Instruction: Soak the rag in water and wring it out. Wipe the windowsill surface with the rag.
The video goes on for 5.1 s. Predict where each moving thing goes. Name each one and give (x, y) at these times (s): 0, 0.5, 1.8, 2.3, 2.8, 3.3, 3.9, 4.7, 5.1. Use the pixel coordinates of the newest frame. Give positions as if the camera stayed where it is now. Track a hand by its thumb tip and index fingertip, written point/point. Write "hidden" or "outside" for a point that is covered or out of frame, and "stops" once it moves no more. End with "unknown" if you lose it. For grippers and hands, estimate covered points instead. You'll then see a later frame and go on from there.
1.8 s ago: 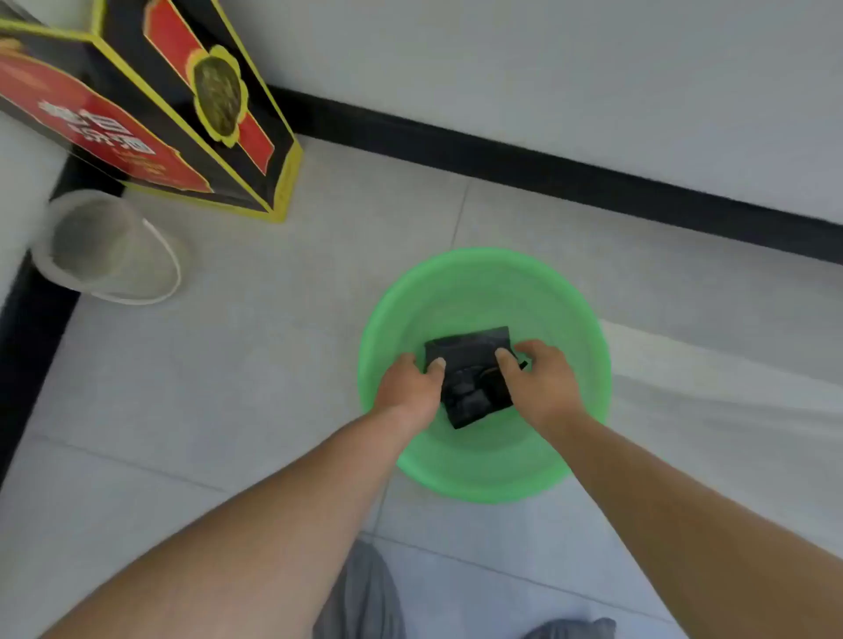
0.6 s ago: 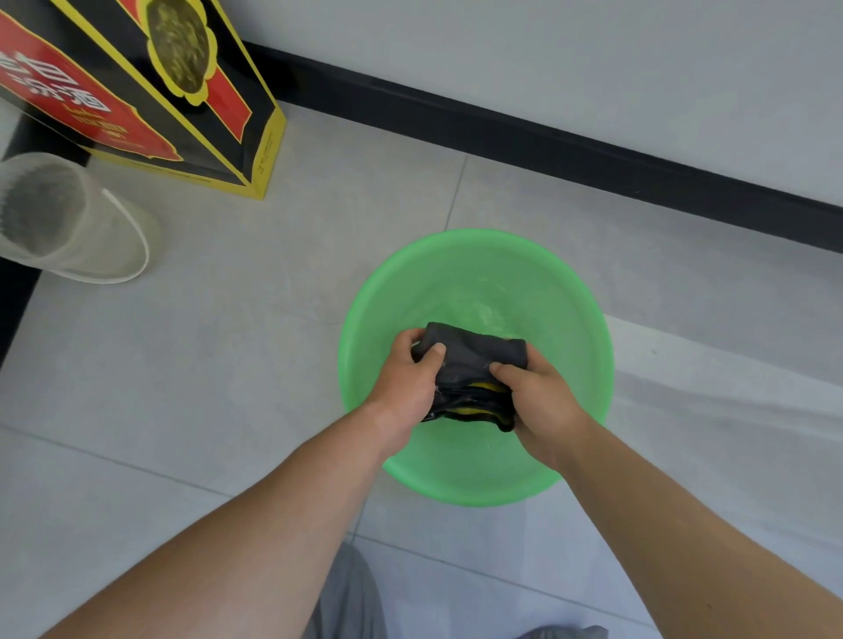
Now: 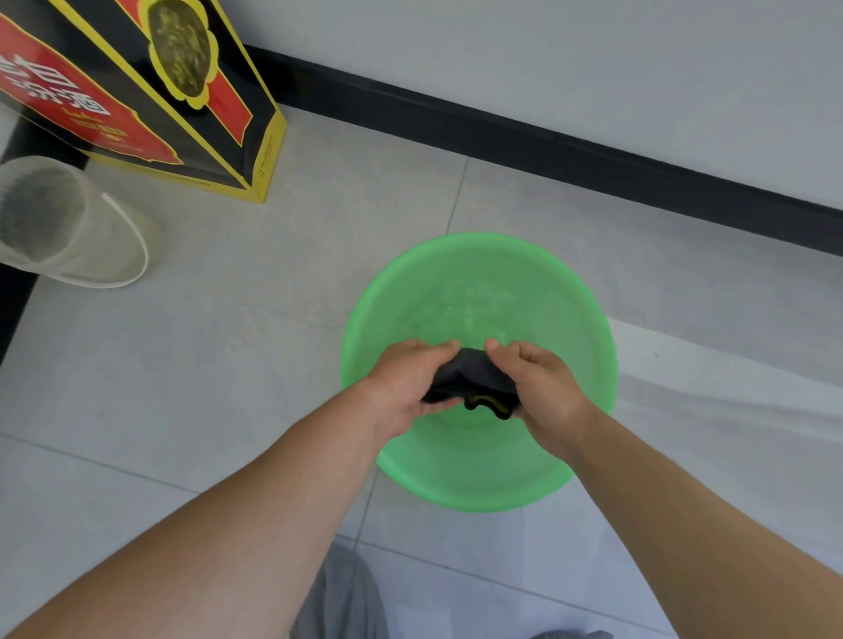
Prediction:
dark gray rag: (473, 378) (466, 394) (443, 353) (471, 379) (470, 378) (489, 407) (615, 420) hidden hidden
left hand: (465, 344)/(449, 358) (456, 363)/(460, 371) (460, 325)/(458, 365) (449, 328)/(457, 366) (427, 330)/(447, 358) (481, 383)/(448, 361) (653, 409)/(551, 360) unknown
right hand: (480, 341)/(499, 366) (476, 375)/(473, 371) (469, 328)/(460, 369) (485, 331)/(487, 366) (495, 338)/(499, 369) (502, 375)/(514, 359) (713, 398)/(675, 371) unknown

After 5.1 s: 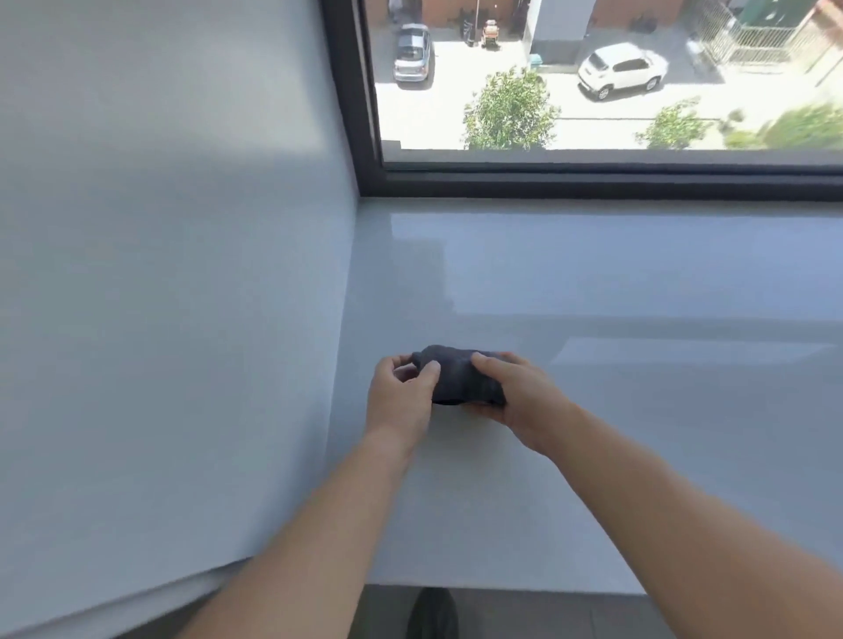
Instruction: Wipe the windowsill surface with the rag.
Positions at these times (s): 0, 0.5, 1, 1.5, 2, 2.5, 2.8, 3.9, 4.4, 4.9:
dark gray rag: (458, 377) (417, 266) (390, 250) (371, 213) (395, 216) (403, 258) (397, 265) (376, 232) (399, 289) (423, 322)
left hand: (439, 362)/(423, 358) (393, 276)/(386, 263) (406, 319)/(373, 295) (406, 321)/(373, 298) (408, 323)/(374, 299) (407, 323)/(374, 299) (406, 325)/(377, 304) (422, 380)/(392, 349) (418, 381)/(381, 360) (418, 381)/(389, 364)
right hand: (471, 357)/(471, 361) (431, 267)/(426, 246) (416, 256)/(381, 241) (399, 224)/(368, 203) (419, 230)/(393, 211) (427, 263)/(397, 252) (420, 279)/(388, 258) (396, 245)/(369, 229) (428, 300)/(393, 285) (449, 333)/(414, 324)

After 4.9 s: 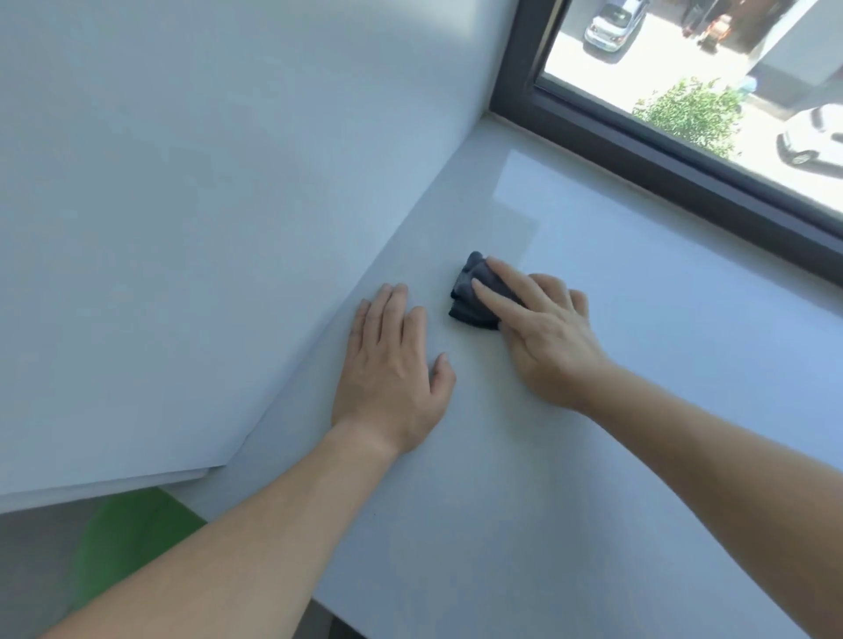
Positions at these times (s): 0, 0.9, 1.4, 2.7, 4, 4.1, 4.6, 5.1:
dark gray rag: (481, 291) (433, 247) (428, 253) (332, 403) (418, 434) (429, 406) (399, 474) (283, 519)
left hand: (436, 357)/(414, 318) (403, 439)/(377, 382) (403, 437)/(370, 385) (377, 522)/(337, 482) (453, 595)/(375, 564) (451, 600)/(373, 570) (456, 637)/(379, 598) (472, 616)/(387, 588)
right hand: (505, 321)/(470, 287) (468, 267)/(428, 243) (461, 288)/(418, 254) (392, 420)/(322, 404) (475, 442)/(416, 435) (478, 424)/(420, 399) (458, 480)/(394, 480) (340, 498)/(276, 531)

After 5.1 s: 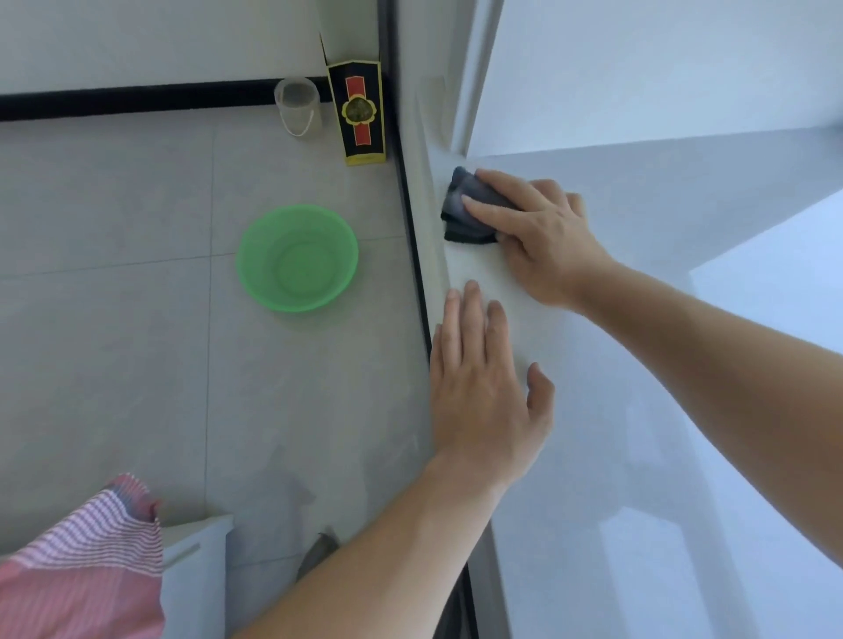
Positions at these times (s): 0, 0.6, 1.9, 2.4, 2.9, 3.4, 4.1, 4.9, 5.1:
dark gray rag: (474, 207) (470, 245) (801, 210) outside outside outside outside (837, 330) (715, 291)
left hand: (527, 367)/(488, 305) (530, 405)/(484, 333) (704, 254)/(705, 231) (700, 261)/(719, 231) (707, 260)/(735, 227) (702, 260)/(729, 229) (708, 261)/(737, 231) (661, 242)/(686, 217) (662, 240)/(685, 219)
right hand: (511, 234)/(463, 210) (507, 275)/(458, 249) (796, 256)/(802, 190) outside outside outside outside (801, 359)/(839, 330) (677, 337)/(711, 290)

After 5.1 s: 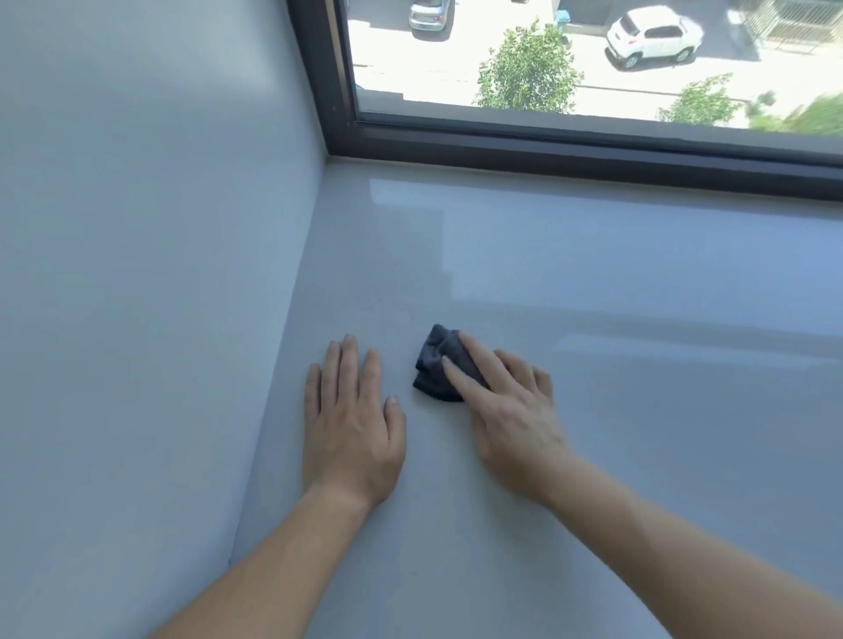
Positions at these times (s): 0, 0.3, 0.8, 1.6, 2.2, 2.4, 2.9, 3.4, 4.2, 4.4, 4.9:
dark gray rag: (447, 364) (479, 343) (437, 467) (414, 563) (509, 526) outside (529, 573) (530, 550) (529, 358) (558, 296) (578, 228)
left hand: (389, 397)/(368, 351) (382, 399)/(366, 348) (369, 462)/(360, 406) (358, 463)/(360, 405) (362, 486)/(378, 422) (374, 489)/(384, 430) (455, 444)/(446, 394) (461, 447)/(451, 386) (462, 445)/(447, 387) (463, 447)/(447, 390) (468, 279)/(453, 240)
right hand: (481, 413)/(445, 367) (497, 386)/(480, 346) (483, 521)/(444, 467) (462, 615)/(417, 564) (538, 600)/(508, 529) outside (552, 625)/(533, 556) (576, 595)/(522, 543) (553, 396)/(528, 348) (579, 330)/(558, 285) (581, 251)/(580, 214)

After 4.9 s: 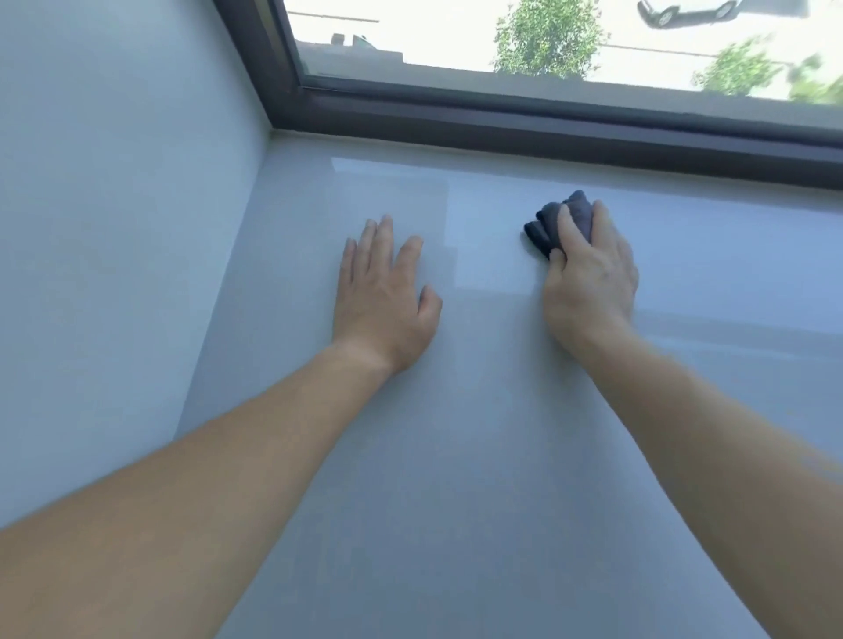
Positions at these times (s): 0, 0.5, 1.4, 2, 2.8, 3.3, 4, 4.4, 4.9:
dark gray rag: (560, 227) (469, 189) (552, 235) (639, 205) (664, 267) (597, 383) (673, 422) (679, 521) outside
left hand: (422, 287)/(411, 238) (435, 283)/(419, 236) (446, 283)/(431, 248) (512, 371)/(489, 315) (515, 367)/(490, 309) (497, 478)/(480, 411) (482, 512)/(470, 432) (482, 516)/(468, 435) (513, 592)/(505, 507)
right hand: (561, 255)/(563, 209) (476, 219)/(468, 175) (566, 263)/(548, 228) (651, 242)/(636, 195) (677, 316)/(661, 259) (622, 443)/(593, 377) (689, 480)/(670, 412) (695, 594)/(672, 512) outside

